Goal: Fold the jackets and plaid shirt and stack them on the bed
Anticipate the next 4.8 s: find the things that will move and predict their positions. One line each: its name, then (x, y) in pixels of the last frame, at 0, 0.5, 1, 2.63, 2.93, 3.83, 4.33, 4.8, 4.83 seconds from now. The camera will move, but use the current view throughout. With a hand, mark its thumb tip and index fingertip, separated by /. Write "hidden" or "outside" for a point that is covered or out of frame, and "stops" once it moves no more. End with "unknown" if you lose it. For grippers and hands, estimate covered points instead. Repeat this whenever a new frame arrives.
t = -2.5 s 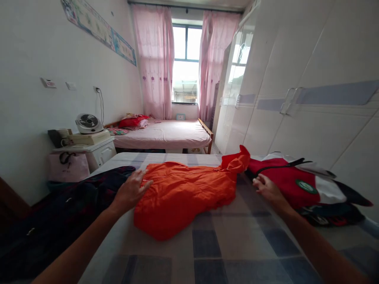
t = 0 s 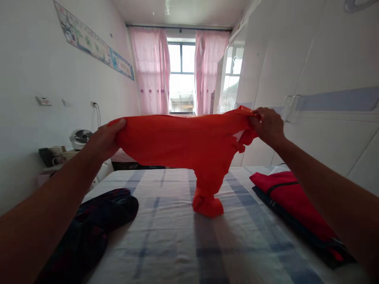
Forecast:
orange jacket: (189, 142) (192, 216) (193, 209) (195, 240) (190, 229) (198, 227) (205, 228) (203, 229) (203, 231)
right hand: (251, 119)/(249, 118) (265, 229)/(254, 218) (253, 203)/(251, 206) (228, 192)/(229, 195) (223, 183)/(220, 175) (244, 207)/(238, 207) (243, 208)/(238, 208) (240, 252)/(226, 218) (240, 254)/(226, 220)

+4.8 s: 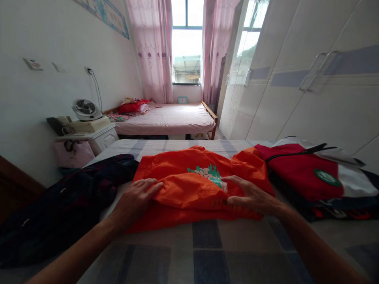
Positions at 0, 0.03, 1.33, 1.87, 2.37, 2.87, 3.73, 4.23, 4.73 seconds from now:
left hand: (153, 194)/(162, 186) (153, 192)/(161, 185) (143, 220)/(149, 213) (188, 183)/(191, 172) (189, 188)/(194, 176) (189, 189)/(193, 177) (189, 189)/(193, 177) (189, 189)/(193, 177) (187, 186)/(189, 177)
right hand: (229, 205)/(221, 180) (229, 206)/(220, 182) (238, 211)/(227, 207) (233, 158)/(232, 157) (214, 170)/(217, 172) (231, 175)/(229, 172) unknown

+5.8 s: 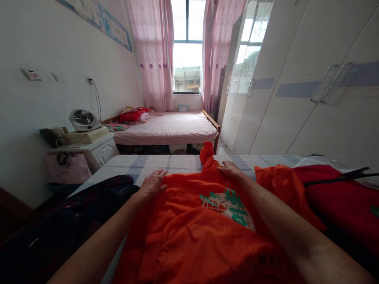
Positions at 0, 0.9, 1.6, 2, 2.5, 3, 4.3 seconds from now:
orange jacket: (204, 225) (211, 240) (212, 245) (215, 238) (215, 241) (211, 241) (210, 236)
left hand: (165, 185)/(168, 172) (142, 224)/(152, 222) (178, 211)/(181, 214) (236, 181)/(231, 188) (204, 203)/(207, 205) (200, 224)/(200, 221) (206, 250)/(203, 220)
right hand: (216, 166)/(220, 166) (260, 218)/(252, 214) (250, 210)/(245, 209) (252, 224)/(244, 210) (260, 207)/(248, 192) (252, 199)/(242, 192) (292, 178)/(290, 174)

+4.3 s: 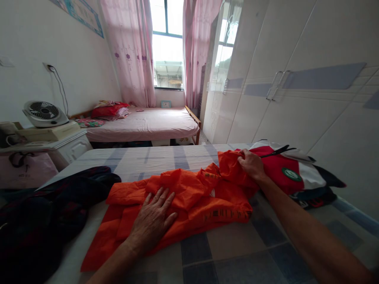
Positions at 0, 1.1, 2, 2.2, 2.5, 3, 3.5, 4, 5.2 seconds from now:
orange jacket: (181, 204) (178, 204) (173, 217) (161, 210) (156, 225) (171, 205) (177, 207) stops
left hand: (175, 212)/(175, 193) (165, 206)/(167, 193) (188, 202)/(199, 201) (153, 230)/(162, 217) outside/(127, 265) (145, 198)/(150, 192) (148, 196)/(146, 195) (153, 184)/(159, 172) (170, 188)/(168, 171)
right hand: (242, 155)/(242, 153) (241, 179)/(240, 183) (184, 165)/(183, 157) (110, 224)/(114, 218) (135, 187)/(130, 182) (194, 189)/(192, 188) (195, 177)/(196, 178) (201, 172)/(197, 170) (182, 171)/(179, 159)

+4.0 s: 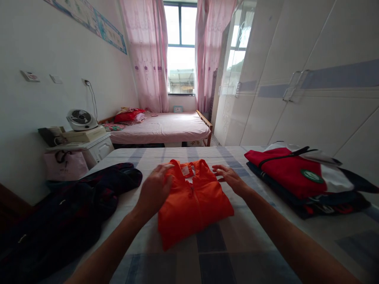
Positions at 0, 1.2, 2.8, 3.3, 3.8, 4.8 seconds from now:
orange jacket: (193, 200) (193, 200) (291, 134) (309, 165) stops
dark plaid shirt: (68, 213) (68, 213) (68, 213) (68, 213) (68, 213) (156, 212)
left hand: (173, 177)/(177, 167) (187, 182)/(185, 167) (160, 185)/(162, 182) (162, 185)/(165, 183) (161, 184)/(166, 181) (252, 232)/(256, 205)
right hand: (215, 171)/(210, 169) (197, 168)/(194, 158) (312, 141)/(307, 136) (356, 167)/outside (231, 190)/(227, 185) unknown

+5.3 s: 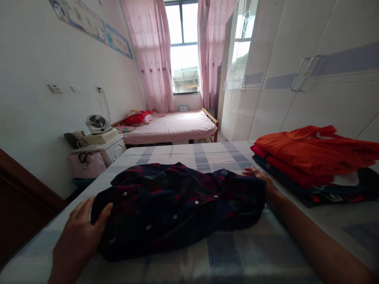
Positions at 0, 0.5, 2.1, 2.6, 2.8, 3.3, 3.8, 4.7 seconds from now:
dark plaid shirt: (175, 207) (170, 207) (189, 219) (185, 217) (185, 215) (188, 218) (191, 218) (183, 216)
right hand: (249, 167)/(242, 168) (216, 177)/(215, 171) (287, 205)/(274, 203) (240, 166)/(243, 162) (236, 170)/(237, 165) (244, 172)/(243, 171) (246, 179)/(243, 176) (228, 181)/(226, 177)

